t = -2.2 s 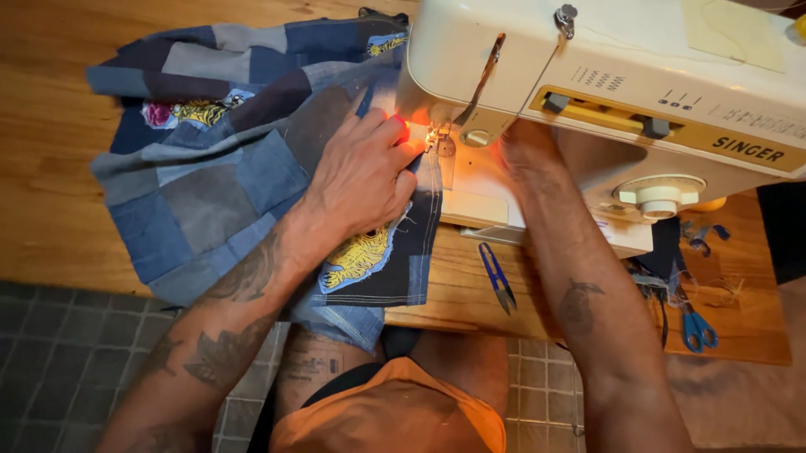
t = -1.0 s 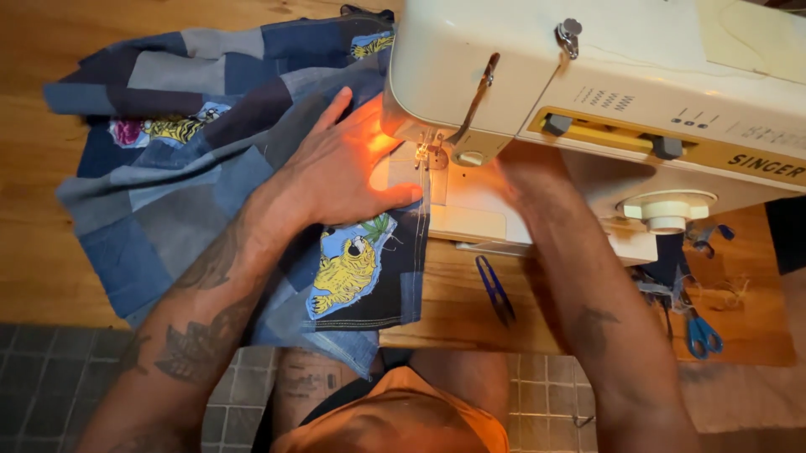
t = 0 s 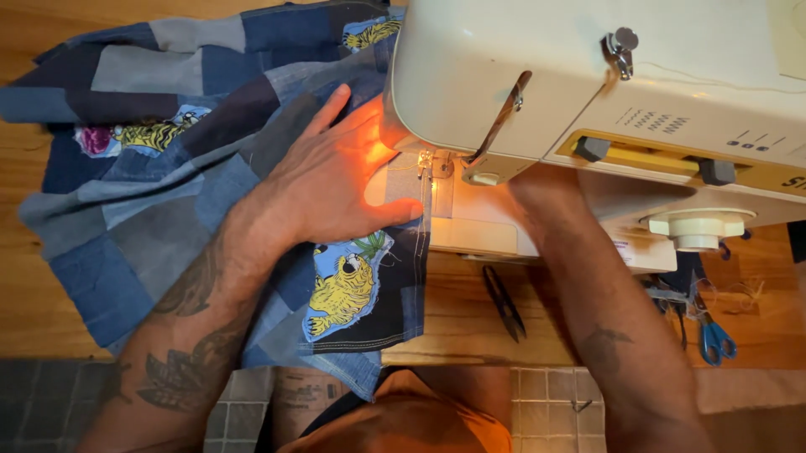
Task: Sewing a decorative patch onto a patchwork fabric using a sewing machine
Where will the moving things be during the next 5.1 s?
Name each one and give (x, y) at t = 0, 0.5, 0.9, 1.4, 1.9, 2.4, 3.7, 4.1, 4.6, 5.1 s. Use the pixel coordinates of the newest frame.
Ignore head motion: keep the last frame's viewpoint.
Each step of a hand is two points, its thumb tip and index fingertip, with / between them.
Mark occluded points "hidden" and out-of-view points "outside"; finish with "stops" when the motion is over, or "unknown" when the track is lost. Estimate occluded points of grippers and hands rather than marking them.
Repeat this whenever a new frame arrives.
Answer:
left hand: (417, 211)/(433, 126) (419, 210)/(437, 127) (397, 188)/(437, 135) (405, 195)/(415, 172) (408, 197)/(409, 173) (402, 195)/(414, 172) (402, 193)/(398, 176) (405, 198)/(396, 174) (399, 196)/(415, 173) (401, 193)/(417, 154)
right hand: (485, 172)/(489, 140) (487, 152)/(495, 103) (480, 249)/(448, 233) (435, 273)/(416, 244) (515, 188)/(518, 200) (514, 177)/(516, 181) (497, 197)/(501, 188) (497, 199)/(501, 186) (493, 197)/(499, 180) (491, 197)/(497, 175)

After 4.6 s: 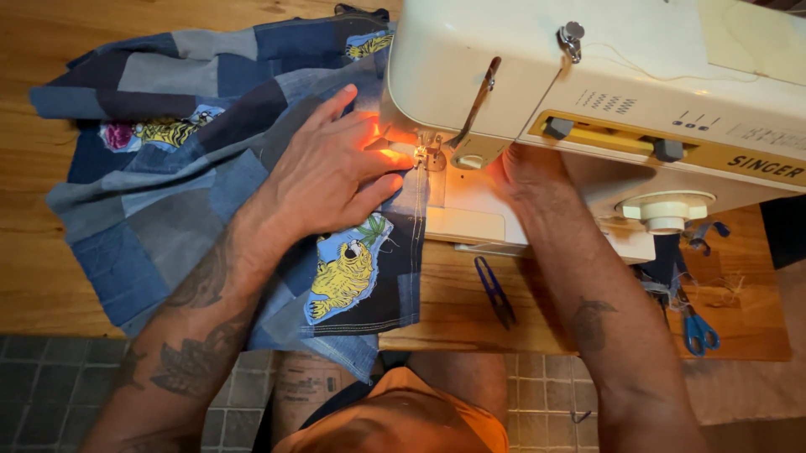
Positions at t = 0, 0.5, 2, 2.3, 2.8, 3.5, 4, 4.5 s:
denim patchwork fabric with tiger patches: (234, 184) (236, 182) (247, 171) (247, 171) (241, 176) (242, 182) stops
left hand: (397, 183)/(411, 163) (399, 179)/(414, 145) (417, 196)/(428, 126) (405, 188)/(430, 120) (387, 175)/(421, 131) (389, 174)/(422, 125) stops
right hand: (487, 197)/(492, 181) (485, 197)/(491, 177) (477, 163)/(489, 118) (471, 179)/(476, 143) (440, 243)/(414, 226) (433, 248)/(413, 230) (429, 248)/(413, 230) (427, 245)/(412, 227)

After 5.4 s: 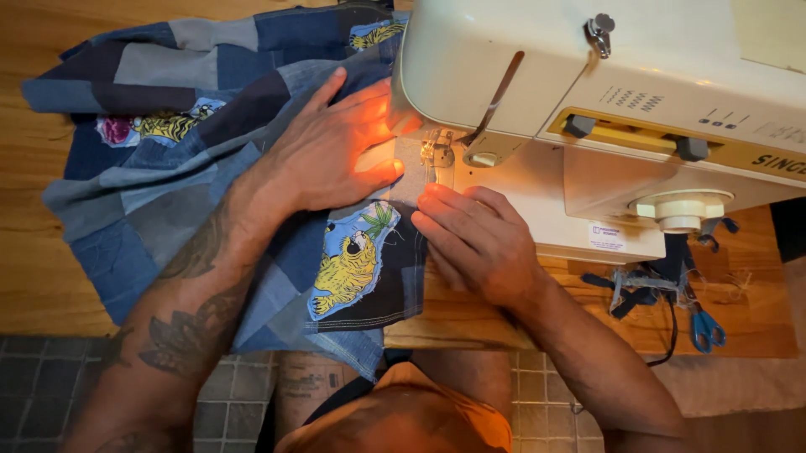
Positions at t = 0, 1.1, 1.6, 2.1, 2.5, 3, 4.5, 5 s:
denim patchwork fabric with tiger patches: (237, 179) (240, 187) (243, 186) (239, 182) (230, 180) (232, 181) (215, 188) (208, 191)
left hand: (392, 166)/(424, 120) (402, 151)/(416, 140) (394, 138)/(380, 150) (392, 165)/(385, 140) (398, 161)/(394, 145) (413, 164)/(406, 139) (254, 132)/(247, 126) (336, 167)/(343, 135)
right hand: (432, 239)/(416, 222) (478, 134)/(467, 117) (432, 237)/(437, 208) (416, 185)/(428, 183) (437, 183)/(441, 177) (441, 176)/(457, 196) (451, 201)/(451, 198) (447, 231)/(446, 228)

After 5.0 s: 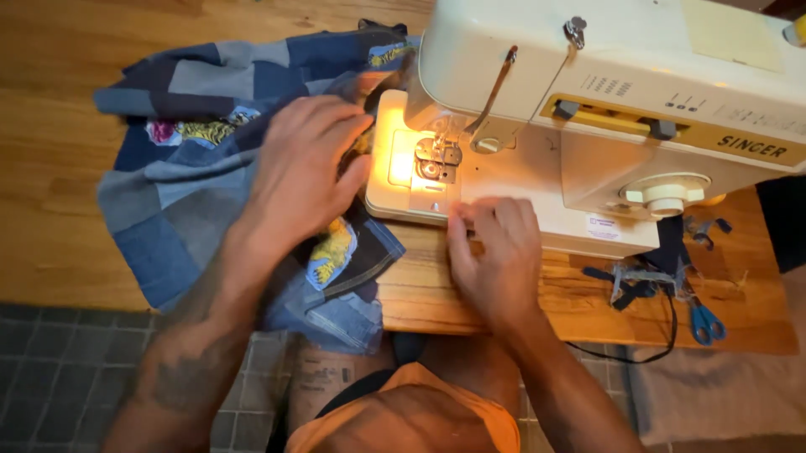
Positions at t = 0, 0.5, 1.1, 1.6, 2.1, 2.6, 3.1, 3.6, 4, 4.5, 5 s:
blue thread snips: (506, 279) (506, 279) (506, 279) (506, 279) (506, 279) (506, 279) (506, 279) (507, 277) (473, 283) (400, 212) (388, 194)
left hand: (360, 158)/(367, 130) (405, 157)/(390, 150) (418, 153)/(402, 142) (418, 150)/(397, 148) (416, 149)/(399, 148) (406, 146)/(392, 145) (407, 148)/(397, 141) (360, 129)/(366, 134) (356, 161)/(376, 125) (348, 153)/(354, 148) (342, 157)/(348, 150)
right hand: (458, 213)/(457, 210) (446, 189)/(439, 182) (475, 161)/(492, 190) (462, 201)/(465, 199) (441, 192)/(447, 181) (515, 184)/(508, 185) (577, 275)/(603, 314) (515, 292)/(521, 297) (472, 295)/(466, 269) (401, 217)/(403, 194) (371, 183)/(372, 158)

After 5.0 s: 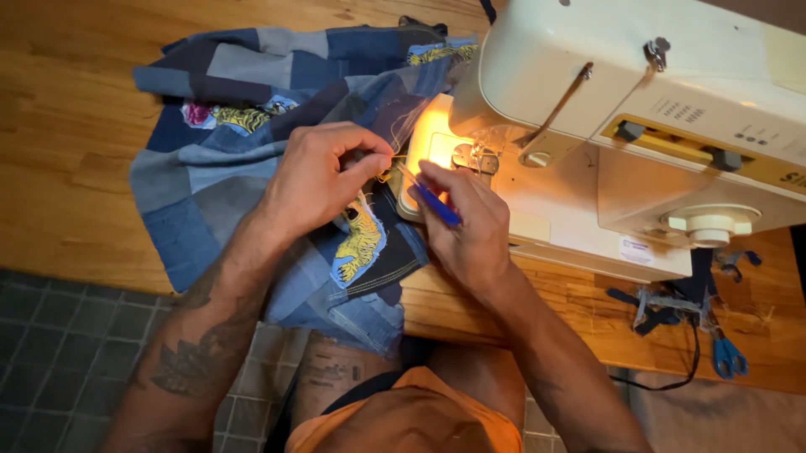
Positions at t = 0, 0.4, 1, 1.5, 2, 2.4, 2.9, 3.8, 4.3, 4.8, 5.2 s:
denim patchwork fabric with tiger patches: (283, 174) (282, 175) (289, 179) (289, 179) (295, 195) (292, 192) (280, 196) (291, 195) (291, 189) (299, 189) (290, 184)
blue thread snips: (431, 199) (469, 202) (423, 272) (427, 249) (465, 272) (468, 263) (392, 263) (465, 273) (496, 277) (508, 300) (508, 300)
left hand: (385, 157)/(392, 150) (362, 154)/(375, 135) (381, 203)/(389, 185) (355, 238)/(360, 210) (363, 299)/(363, 295) (384, 321)/(387, 311) (379, 322)/(385, 311) (393, 330)/(400, 319) (378, 279)/(368, 285) (360, 184)/(355, 173) (334, 181)/(332, 168)
right hand: (414, 186)/(419, 162) (441, 191)/(449, 190) (406, 246)/(399, 202) (416, 230)/(417, 222) (448, 241)/(448, 234) (450, 247)/(441, 241) (388, 269)/(383, 236) (383, 268)/(377, 248) (488, 287)/(492, 271) (422, 254)/(416, 241) (343, 205)/(355, 193)

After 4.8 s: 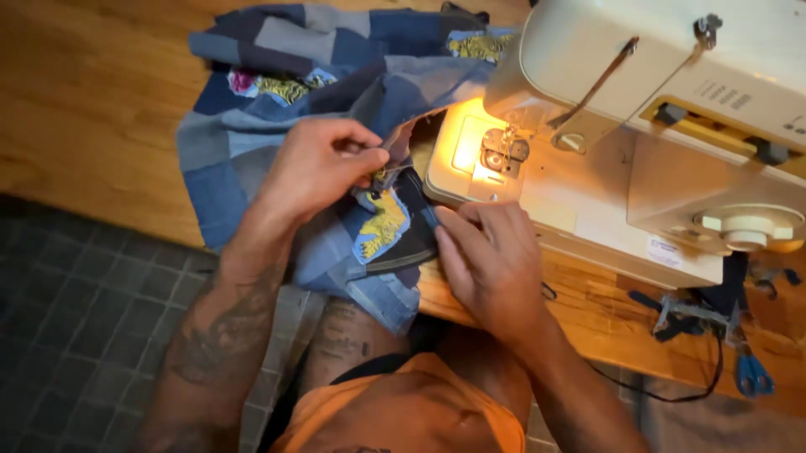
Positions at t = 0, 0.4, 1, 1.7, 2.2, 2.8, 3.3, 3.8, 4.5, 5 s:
denim patchwork fabric with tiger patches: (327, 151) (319, 146) (321, 143) (315, 145) (324, 143) (309, 143) (308, 143) (317, 150) (317, 165) (326, 158)
blue thread snips: (544, 288) (544, 288) (544, 288) (544, 288) (510, 267) (408, 169) (457, 251) (444, 241) (449, 201) (465, 219)
left hand: (385, 158)/(381, 147) (361, 151)/(359, 139) (364, 140)/(364, 130) (343, 152)/(346, 137) (346, 155)/(359, 146) (338, 154)/(346, 139) (335, 163)/(341, 146) (361, 190)/(359, 167) (407, 219)/(396, 163) (413, 246)/(411, 236)
right hand: (440, 226)/(436, 212) (367, 172)/(380, 161) (400, 212)/(404, 214) (388, 182)/(384, 162) (519, 284)/(520, 280) (409, 185)/(430, 160) (436, 260)/(457, 256) (404, 238)/(410, 239) (432, 196)/(432, 208) (456, 195)/(469, 229)

